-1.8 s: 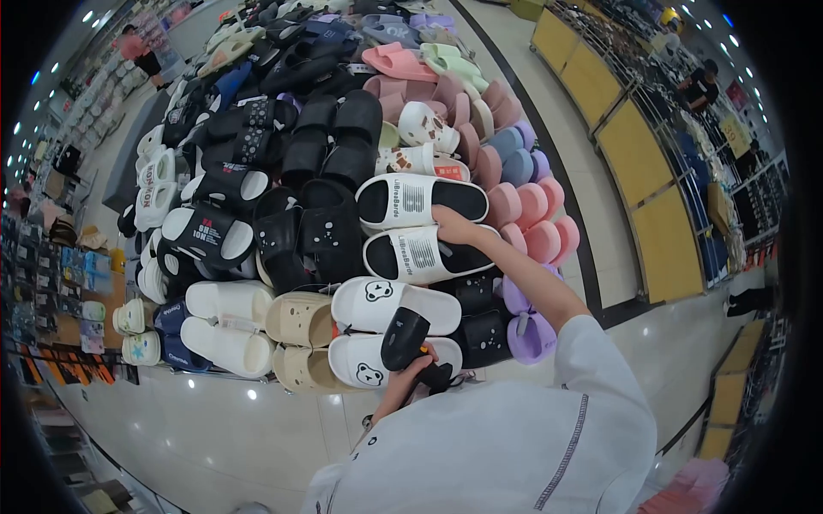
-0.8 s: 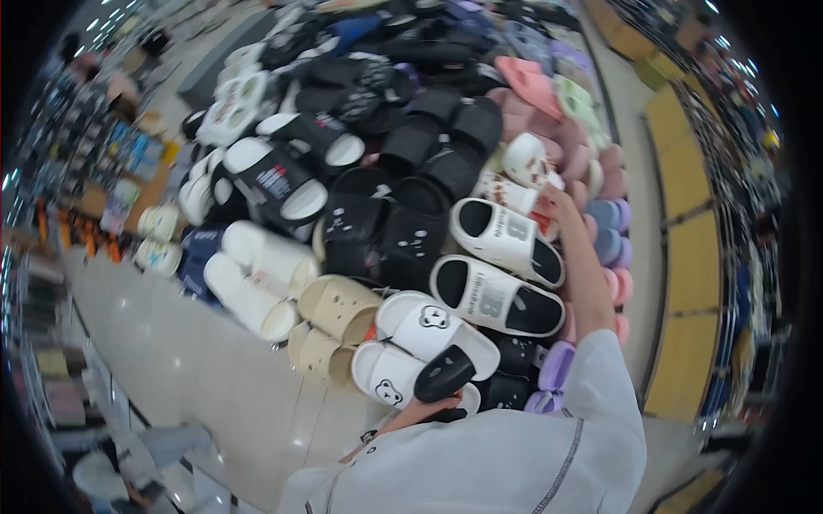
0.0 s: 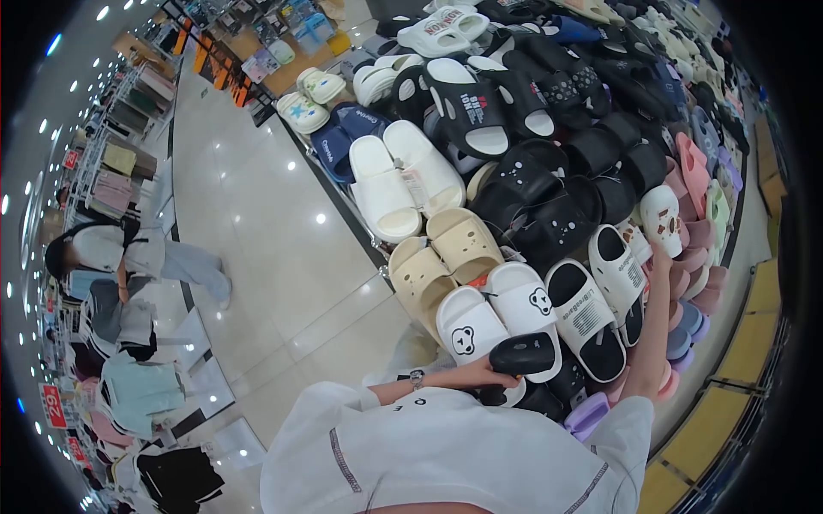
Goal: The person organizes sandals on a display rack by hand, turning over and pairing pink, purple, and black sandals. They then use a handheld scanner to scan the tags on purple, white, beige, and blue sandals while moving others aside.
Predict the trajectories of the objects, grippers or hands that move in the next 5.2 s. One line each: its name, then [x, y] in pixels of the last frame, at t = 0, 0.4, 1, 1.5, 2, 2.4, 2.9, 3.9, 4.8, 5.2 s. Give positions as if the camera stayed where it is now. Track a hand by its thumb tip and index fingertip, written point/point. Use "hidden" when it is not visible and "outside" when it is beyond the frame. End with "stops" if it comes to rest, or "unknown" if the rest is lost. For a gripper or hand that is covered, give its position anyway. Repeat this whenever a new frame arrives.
black handheld barcode scanner: [519, 356] [492, 383] [446, 330] [386, 280] [393, 279] [383, 267] [368, 264] [307, 150] [320, 138] [319, 137]
pair of cream clogs with star charms: [311, 100] [311, 100] [311, 100] [311, 100] [311, 100] [311, 100] [311, 100] [312, 101] [318, 108] [327, 118]
left hand: [515, 387]/[522, 372] [485, 422]/[501, 398] [399, 343]/[419, 295] [399, 189]/[395, 156] [399, 179]/[397, 155] [338, 165]/[337, 157] [357, 249]/[361, 254] [306, 92]/[302, 85] [307, 105]/[313, 90] [313, 112]/[316, 97]
right hand: [650, 241]/[650, 239] [631, 277]/[625, 260] [411, 370]/[425, 347] [344, 306]/[370, 278] [352, 296]/[375, 282] [346, 287]/[363, 277] [344, 287]/[363, 274] [288, 166]/[303, 157] [296, 149]/[315, 146] [296, 149]/[313, 146]

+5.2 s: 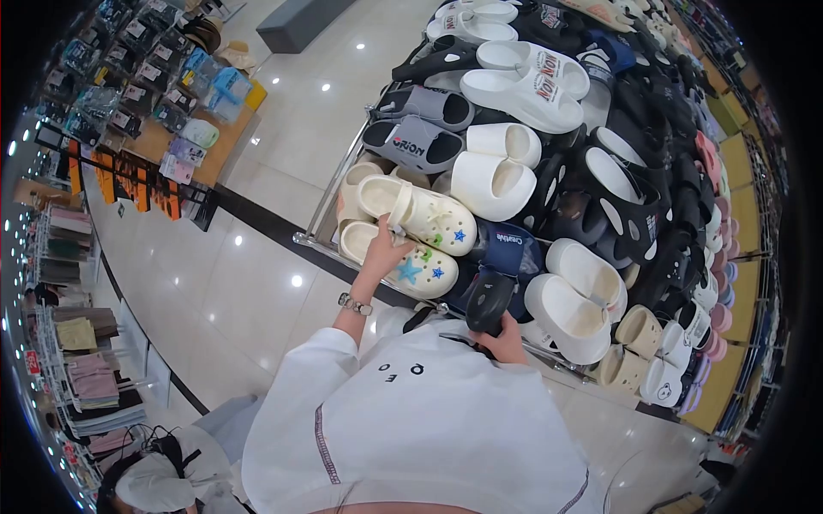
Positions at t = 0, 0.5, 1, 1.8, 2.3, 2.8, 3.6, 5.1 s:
black handheld barcode scanner: [489, 303] [488, 300] [505, 297] [492, 294] [497, 300] [505, 301] [502, 305] [596, 391]
pair of gray lettered slides: [418, 127] [418, 127] [424, 126] [416, 138] [419, 135] [419, 139] [424, 138] [470, 172]
left hand: [411, 248]/[388, 216] [401, 241]/[382, 219] [423, 116]/[395, 106] [410, 121]/[403, 123] [418, 121]/[401, 120] [427, 116]/[418, 117] [431, 114]/[422, 118] unknown
right hand: [471, 337]/[479, 314] [470, 331]/[478, 309] [483, 321]/[494, 304] [473, 319]/[486, 300] [474, 324]/[488, 307] [484, 324]/[497, 306] [481, 326]/[491, 311] [589, 417]/[588, 396]

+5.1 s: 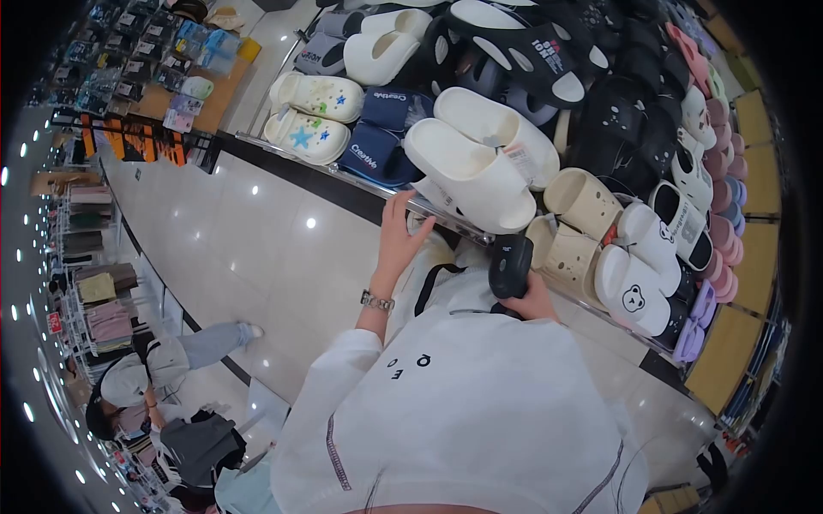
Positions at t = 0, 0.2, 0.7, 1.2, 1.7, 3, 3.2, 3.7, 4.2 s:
black handheld barcode scanner: [511, 266] [528, 274] [547, 278] [539, 278] [541, 276] [541, 269] stops
right hand: [499, 301]/[503, 275] [514, 308]/[518, 283] [531, 311]/[536, 287] [527, 311]/[529, 286] [528, 310]/[532, 286] [528, 302]/[533, 276] [528, 301]/[532, 276] [526, 298]/[531, 273] [526, 294]/[533, 270]

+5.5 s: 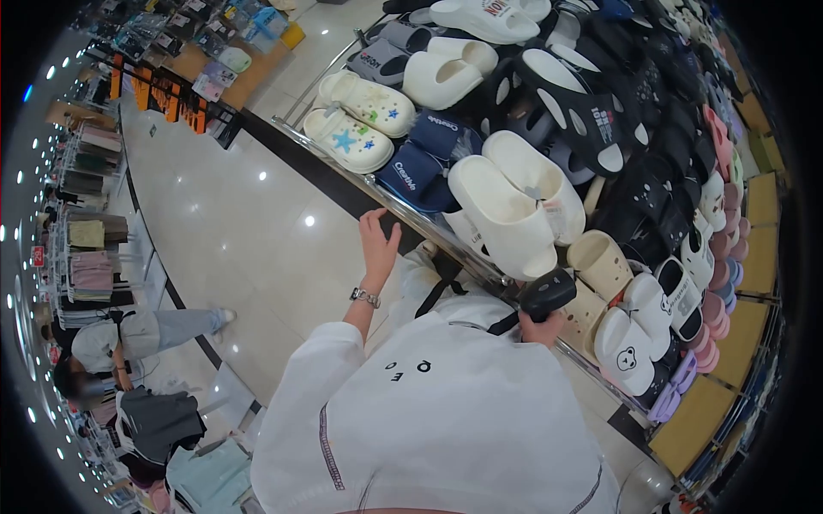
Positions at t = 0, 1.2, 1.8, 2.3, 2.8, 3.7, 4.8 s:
black handheld barcode scanner: [547, 296] [526, 200] [522, 191] [522, 194] [525, 199] [524, 197] [528, 203]
left hand: [398, 228]/[385, 212] [330, 98]/[329, 94] [330, 118]/[331, 117] [340, 97]/[333, 94] [335, 95]/[317, 88] [332, 99]/[335, 94] [330, 89]/[324, 86]
right hand: [520, 309]/[533, 299] [495, 203]/[509, 206] [493, 189]/[510, 199] [492, 194]/[513, 202] [495, 199]/[518, 205] [494, 195]/[517, 206] [499, 203]/[524, 208]

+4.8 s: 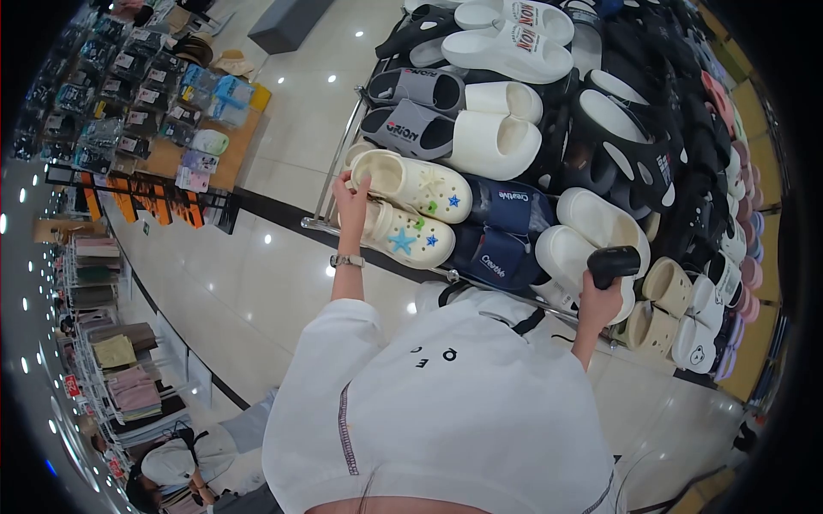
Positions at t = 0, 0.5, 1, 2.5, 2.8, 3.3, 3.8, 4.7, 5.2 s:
black handheld barcode scanner: [613, 265] [612, 266] [609, 263] [647, 417] [663, 449] [688, 434] hidden hidden hidden
pair of cream clogs with star charms: [406, 208] [410, 215] [422, 210] [463, 228] [463, 228] [463, 228] [463, 228] hidden hidden
left hand: [368, 179]/[355, 174] [354, 182]/[348, 183] [407, 205]/[407, 221] [685, 361]/[698, 343] [713, 345]/[723, 323] [737, 336]/[738, 319] [735, 351]/[743, 333] [771, 300]/[772, 293] [761, 226]/[755, 214]
right hand: [590, 272]/[608, 268] [586, 275]/[605, 270] [586, 274]/[603, 269] [632, 430]/[641, 419] [651, 452]/[654, 450] [680, 437]/[682, 434] unknown

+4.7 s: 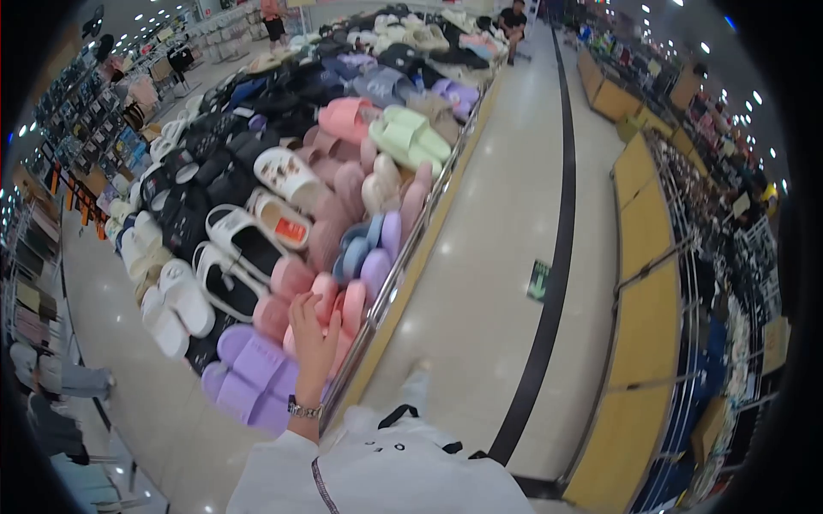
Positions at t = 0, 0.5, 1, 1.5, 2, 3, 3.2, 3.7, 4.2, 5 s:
black handheld barcode scanner: hidden hidden hidden [507, 180] [478, 103] [460, 65] [450, 59] [470, 51] [438, 22] [424, 36]
pair of cream clogs with bear charms: hidden [426, 39] [426, 39] [426, 39] [426, 39] [426, 39] [426, 39] [423, 40] [428, 37] [454, 12]
left hand: [337, 315]/[318, 297] [389, 224]/[366, 210] [390, 177]/[370, 177] [400, 174]/[384, 175] [436, 91]/[427, 89] [474, 72]/[468, 72] [464, 61]/[459, 62] [477, 52]/[470, 54] [442, 21]/[436, 24] [426, 34]/[425, 38]
right hand: [495, 434]/[501, 432] [519, 349]/[522, 346] [544, 256]/[545, 256] [511, 190]/[508, 188] [478, 110]/[475, 107] [475, 62]/[461, 60] [460, 41]/[454, 39] [416, 41]/[420, 38] [425, 33]/[422, 35] [455, 12]/[451, 12]

